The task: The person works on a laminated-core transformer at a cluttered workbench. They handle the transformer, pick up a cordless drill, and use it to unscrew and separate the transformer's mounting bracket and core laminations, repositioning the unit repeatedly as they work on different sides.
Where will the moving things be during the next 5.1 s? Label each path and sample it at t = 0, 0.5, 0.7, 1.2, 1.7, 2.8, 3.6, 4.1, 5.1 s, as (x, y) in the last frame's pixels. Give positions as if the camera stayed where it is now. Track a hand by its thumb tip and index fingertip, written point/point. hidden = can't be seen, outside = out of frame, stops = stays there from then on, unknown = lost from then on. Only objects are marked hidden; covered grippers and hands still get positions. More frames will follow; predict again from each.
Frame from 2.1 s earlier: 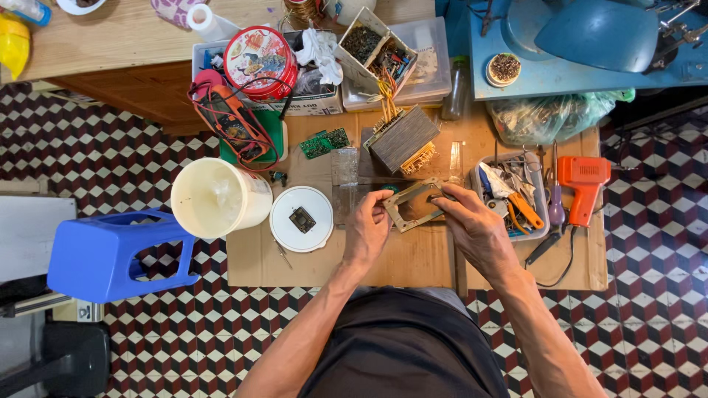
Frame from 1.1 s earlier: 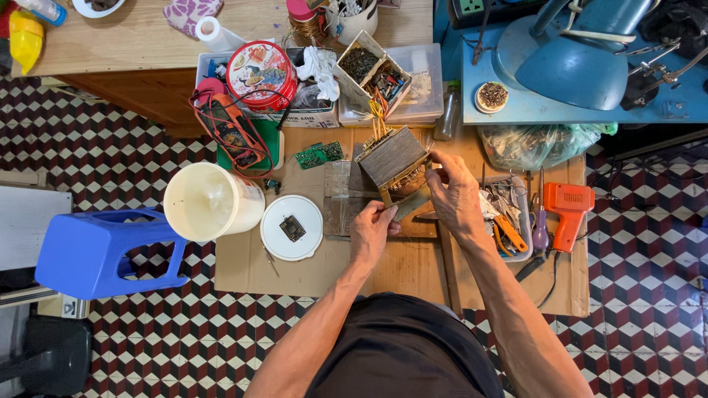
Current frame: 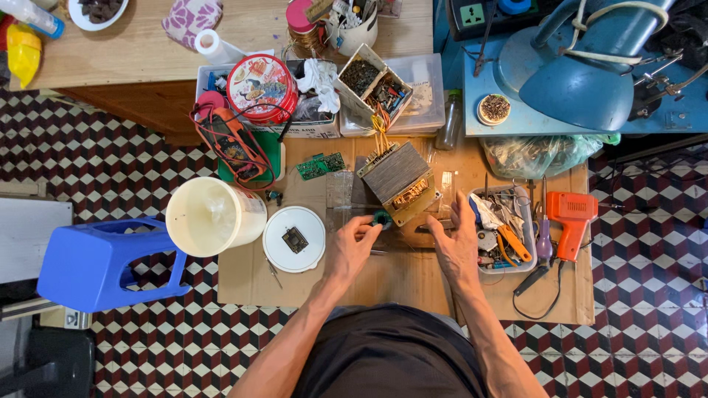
brass-colored metal mounting bracket: (413, 200) (413, 200) (413, 200) (411, 197) (417, 193) (410, 194) (408, 194) (402, 193) (393, 182)
left hand: (380, 227)/(373, 217) (374, 206)/(376, 148) (370, 205)/(418, 150) (372, 202)/(441, 153) (383, 217)/(348, 159) (392, 204)/(364, 166) (382, 190)/(359, 155) (375, 186)/(375, 176) (368, 182)/(370, 170)
right hand: (430, 219)/(461, 192) (427, 229)/(444, 217) (421, 236)/(434, 226) (419, 215)/(417, 213) (450, 192)/(453, 176) (435, 123)/(406, 143) (446, 130)/(421, 150) (438, 140)/(409, 161) (430, 161)/(409, 165)

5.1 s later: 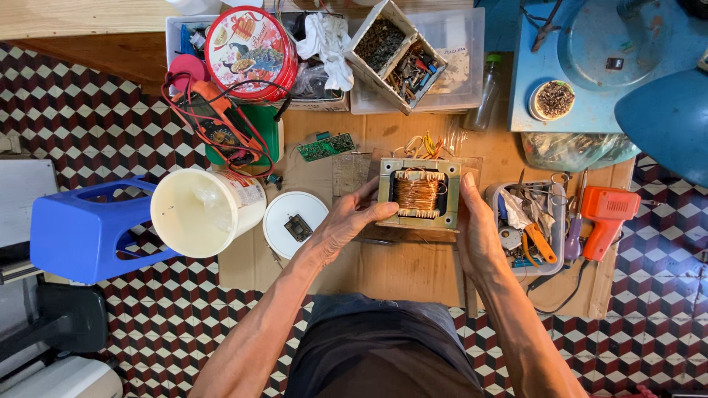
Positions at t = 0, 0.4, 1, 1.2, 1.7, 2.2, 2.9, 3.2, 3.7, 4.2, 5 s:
left hand: (392, 210)/(390, 177) (391, 209)/(386, 176) (382, 244)/(377, 216) (381, 233)/(377, 218) (385, 236)/(378, 223) (383, 237)/(378, 221) (381, 228)/(373, 196) stops
right hand: (469, 179)/(439, 173) (464, 187)/(445, 179) (445, 241)/(451, 223) (448, 238)/(451, 225) (445, 241)/(447, 227) (440, 245)/(447, 226) (446, 242)/(454, 219) (448, 239)/(455, 216) (448, 242)/(453, 218) (443, 245)/(451, 220) (441, 243)/(453, 215)

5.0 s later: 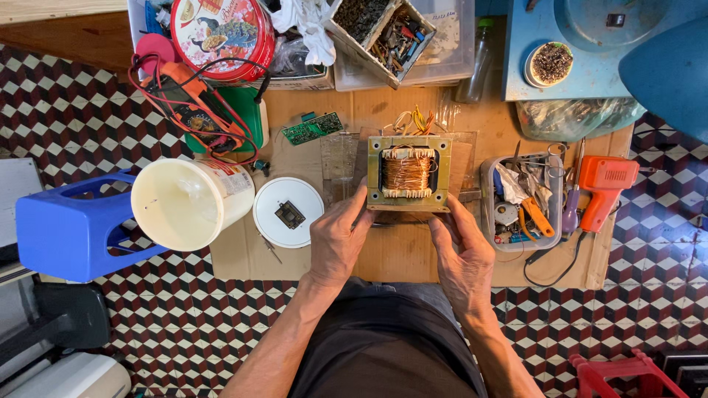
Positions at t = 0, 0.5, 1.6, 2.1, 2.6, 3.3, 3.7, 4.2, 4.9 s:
long thin metal bolt: (275, 255) (275, 255) (265, 248) (268, 260) (383, 285) (445, 204) (431, 205) (434, 202) hidden
left hand: (373, 212)/(365, 179) (332, 223)/(328, 206) (270, 252)/(263, 254) (272, 266)/(269, 259) (374, 295)/(371, 283) (369, 213)/(352, 192) (367, 211)/(356, 201) (370, 214)/(358, 200) (268, 256)/(266, 257)
right hand: (434, 223)/(447, 193) (455, 234)/(472, 207) (411, 285)/(424, 267) (372, 283)/(371, 271) (393, 295)/(392, 278) (458, 211)/(461, 199) (438, 215)/(436, 199) (448, 213)/(450, 197) (458, 237)/(463, 230)

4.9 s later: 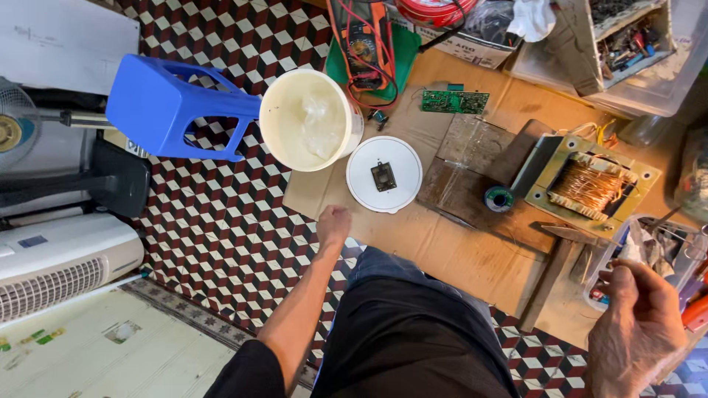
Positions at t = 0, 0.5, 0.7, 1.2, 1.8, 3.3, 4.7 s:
long thin metal bolt: hidden hidden (349, 195) (346, 183) (459, 181) (568, 200) hidden
left hand: (348, 206)/(344, 206) (345, 188)/(341, 187) (350, 195)/(350, 189) (351, 186)/(346, 188) (459, 189)/(459, 167) (549, 208)/(566, 190) (574, 210)/(571, 208)
right hand: (621, 276)/(625, 271) (550, 277)/(555, 268) (538, 276)/(543, 269) (514, 278)/(521, 266) (514, 274)/(520, 263) (554, 272)/(557, 262) outside

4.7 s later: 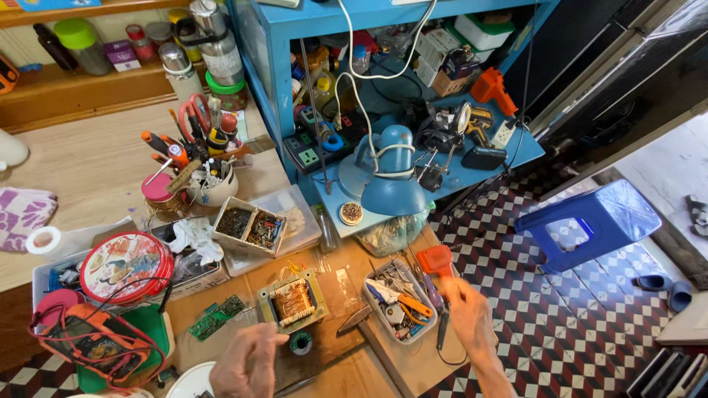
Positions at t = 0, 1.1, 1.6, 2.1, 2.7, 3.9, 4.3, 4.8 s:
yellow and black cordless drill: (478, 127) (480, 112) (526, 101) (520, 270) (414, 317) (330, 327) (324, 328) (288, 337)
right hand: (452, 286)/(445, 284) (469, 139)/(483, 140) (502, 137)/(515, 143) (515, 269)/(523, 263) (442, 360)/(434, 322) (375, 347)/(381, 325) (370, 349)/(376, 326) (349, 358)/(350, 330)

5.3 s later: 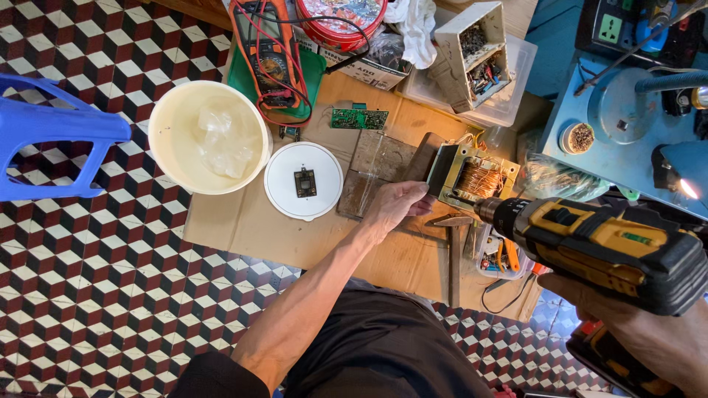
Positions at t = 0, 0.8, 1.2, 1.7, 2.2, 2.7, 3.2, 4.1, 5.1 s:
laminated transformer with copper windings: (476, 179) (470, 178) (478, 178) (478, 179) (484, 180) (492, 183) (499, 183) (509, 179) (521, 178)
brass-colored metal mounting bracket: (480, 182) (473, 181) (481, 180) (481, 181) (487, 183) (496, 187) (505, 188) (515, 182) (526, 181)
yellow and black cordless drill: (597, 249) (584, 242) (603, 250) (600, 252) (606, 260) (577, 315) (567, 256) (561, 242) (561, 242)
left hand: (424, 188)/(429, 188) (421, 188)/(431, 193) (432, 183)/(434, 195) (427, 180)/(433, 194) (452, 188)/(433, 207) (452, 189)/(428, 193) (456, 188)/(428, 185) (468, 184)/(449, 182) (487, 181)/(463, 170)
right hand: (555, 292)/(566, 265) (542, 290)/(548, 263) (539, 284)/(543, 255) (543, 287)/(543, 255) (551, 292)/(561, 275) (546, 311)/(546, 298) (555, 253)/(542, 241) (527, 171)/(486, 169) (528, 186)/(503, 176)

